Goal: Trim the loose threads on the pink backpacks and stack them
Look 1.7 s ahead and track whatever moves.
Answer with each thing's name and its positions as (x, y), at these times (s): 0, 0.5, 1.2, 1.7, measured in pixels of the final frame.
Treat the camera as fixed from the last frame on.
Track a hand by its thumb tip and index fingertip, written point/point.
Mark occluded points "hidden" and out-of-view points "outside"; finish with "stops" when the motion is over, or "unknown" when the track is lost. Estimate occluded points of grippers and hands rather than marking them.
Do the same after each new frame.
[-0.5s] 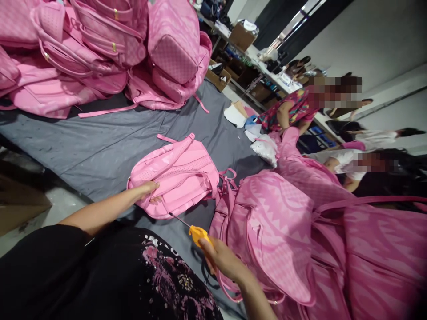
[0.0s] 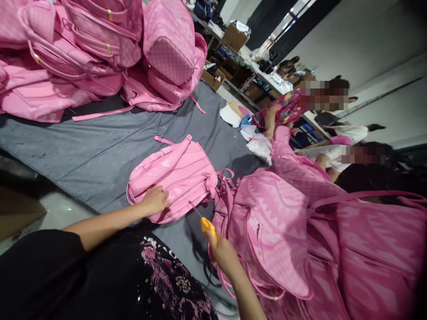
yellow thread trimmer: (208, 228) (159, 226) (160, 222) (163, 232)
left hand: (168, 199)/(168, 189) (150, 167)/(149, 169) (153, 167)/(160, 175) (154, 161)/(164, 172)
right hand: (204, 231)/(202, 230) (155, 226)/(157, 231) (155, 225)/(159, 228) (159, 234)/(159, 238)

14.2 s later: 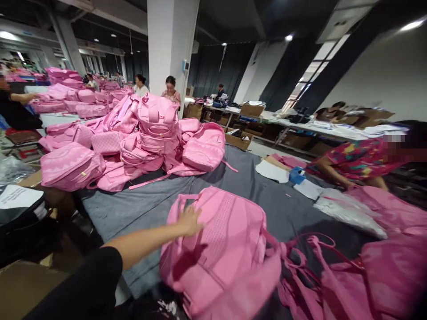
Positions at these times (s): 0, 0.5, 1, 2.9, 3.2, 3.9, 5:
yellow thread trimmer: hidden hidden (214, 244) (270, 308) outside (187, 313) outside
pink patterned backpack: (217, 249) (206, 239) (200, 237) (193, 237) (193, 237) (193, 233) (197, 233)
left hand: (207, 225)/(203, 211) (176, 246)/(177, 227) (166, 225)/(169, 227) (199, 287)/(201, 267) (172, 223)/(170, 221) (171, 222)/(175, 229) (168, 222)/(178, 234)

